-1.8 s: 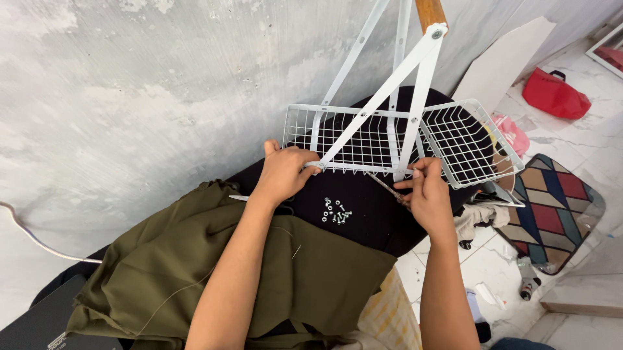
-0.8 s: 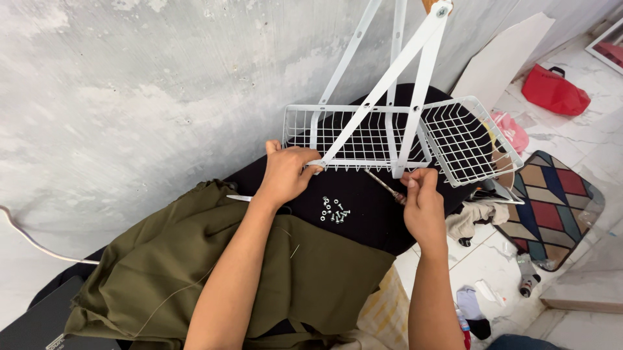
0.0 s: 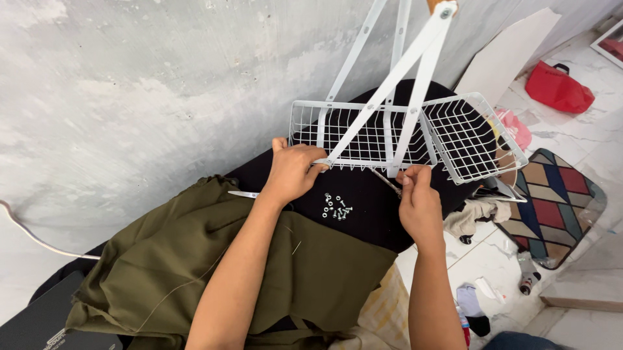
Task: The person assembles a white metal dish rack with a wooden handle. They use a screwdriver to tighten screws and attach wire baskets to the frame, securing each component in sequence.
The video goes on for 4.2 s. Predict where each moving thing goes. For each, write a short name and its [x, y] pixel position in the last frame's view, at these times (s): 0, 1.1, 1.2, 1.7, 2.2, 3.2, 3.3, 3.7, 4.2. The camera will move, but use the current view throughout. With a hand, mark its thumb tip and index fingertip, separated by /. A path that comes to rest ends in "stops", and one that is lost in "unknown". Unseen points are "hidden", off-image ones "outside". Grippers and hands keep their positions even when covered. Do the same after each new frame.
left hand: [324, 167]/[323, 164] [323, 167]/[322, 163] [322, 166]/[322, 162] [322, 166]/[324, 161] [324, 167]/[324, 161] [327, 169]/[324, 163] [327, 169]/[325, 163] [327, 165]/[326, 163] [331, 166]/[333, 153]
right hand: [409, 177]/[410, 175] [331, 170]/[336, 166] [329, 169]/[335, 165] [329, 168]/[332, 163] [332, 166]/[335, 165] [333, 164]/[337, 161] [333, 163]/[336, 161] [336, 162]/[335, 160] [346, 162]/[344, 161]

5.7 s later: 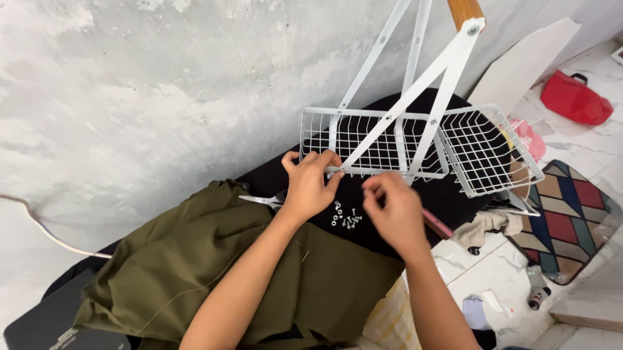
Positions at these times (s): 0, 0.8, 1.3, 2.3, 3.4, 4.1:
white wire dish rack with wooden handle: [387, 119] [388, 126] [387, 131] stops
small silver nut: [364, 188] [341, 165] [340, 166] [340, 167] [340, 167] hidden
right hand: [366, 192]/[369, 186] [344, 169]/[342, 167] [342, 166]/[341, 162] [343, 169]/[344, 165] [344, 169]/[343, 166] [345, 157]/[346, 164]

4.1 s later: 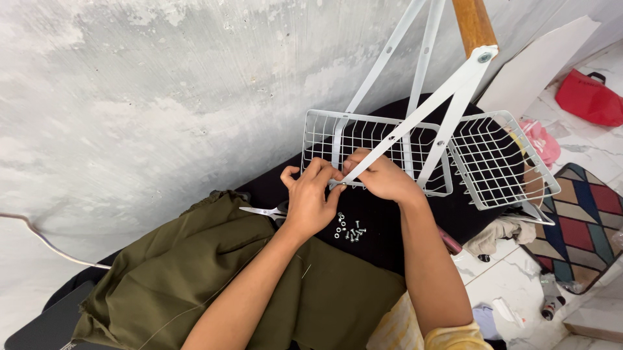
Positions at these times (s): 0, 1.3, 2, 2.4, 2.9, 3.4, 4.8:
screwdriver with pink handle: [449, 240] [435, 234] [390, 241] [388, 242] [378, 245] [375, 248] [372, 246]
small silver screw: [344, 184] [354, 189] stops
left hand: [342, 188]/[340, 181] [349, 190]/[353, 185] [343, 189]/[352, 180] [344, 189]/[352, 182] stops
right hand: [350, 167]/[350, 173] [449, 251]/[455, 242] [398, 259]/[407, 244] [396, 259]/[404, 245] [377, 270]/[395, 261] [374, 271]/[389, 261] [383, 267]/[380, 246]

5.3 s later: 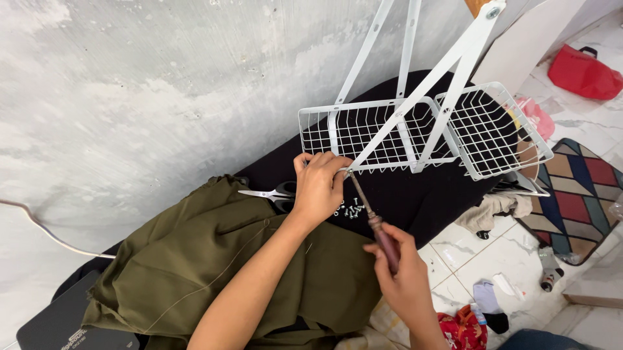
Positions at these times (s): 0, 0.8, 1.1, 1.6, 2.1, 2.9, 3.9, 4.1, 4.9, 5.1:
right hand: [381, 250]/[387, 227] [390, 246]/[395, 228] [383, 251]/[397, 236] [380, 248]/[400, 229] [398, 245]/[398, 220] [383, 248]/[397, 234] [389, 242]/[401, 221] [382, 247]/[395, 233] [406, 238]/[394, 225] [405, 233]/[390, 222]

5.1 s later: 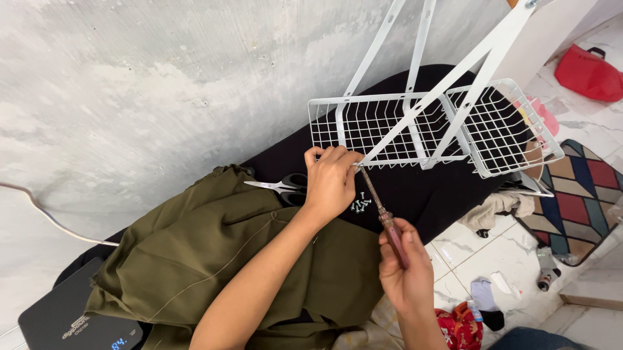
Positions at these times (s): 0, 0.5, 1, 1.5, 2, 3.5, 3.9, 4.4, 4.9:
white wire dish rack with wooden handle: [411, 115] [412, 113] [414, 115] [412, 116] [405, 115] [399, 108] [385, 105] stops
screwdriver with pink handle: [386, 217] [373, 220] [370, 216] [384, 218] [401, 211] [445, 207] stops
left hand: [353, 167]/[361, 161] [353, 168]/[361, 161] [352, 166]/[361, 160] [352, 167]/[361, 160] [361, 169]/[357, 158] [350, 165]/[334, 154] [342, 162]/[326, 152] [358, 161]/[354, 139] [390, 163]/[400, 152]
right hand: [409, 231]/[394, 219] [374, 239]/[374, 219] [393, 233]/[386, 216] [404, 230]/[393, 213] [398, 225]/[405, 205] [434, 164]/[442, 157] [417, 194]/[422, 185] [361, 193]/[359, 184] [408, 195]/[406, 183]

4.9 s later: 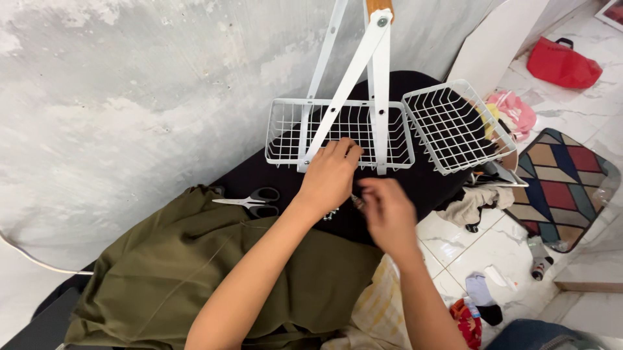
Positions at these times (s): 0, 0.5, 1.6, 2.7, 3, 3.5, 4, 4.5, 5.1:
white wire dish rack with wooden handle: [336, 112] [341, 108] [343, 111] [346, 111] [346, 111] [347, 112] stops
small silver screw: hidden hidden [399, 173] [381, 164] stops
left hand: [350, 167]/[357, 155] [358, 165]/[362, 162] [378, 165]/[368, 162] stops
right hand: [369, 196]/[366, 184] [388, 189]/[389, 167] [403, 171]/[401, 165] [384, 168]/[386, 163] [384, 168]/[386, 162] [383, 167]/[386, 163] [383, 162]/[394, 159] [388, 173]/[396, 169] [337, 223]/[338, 210]

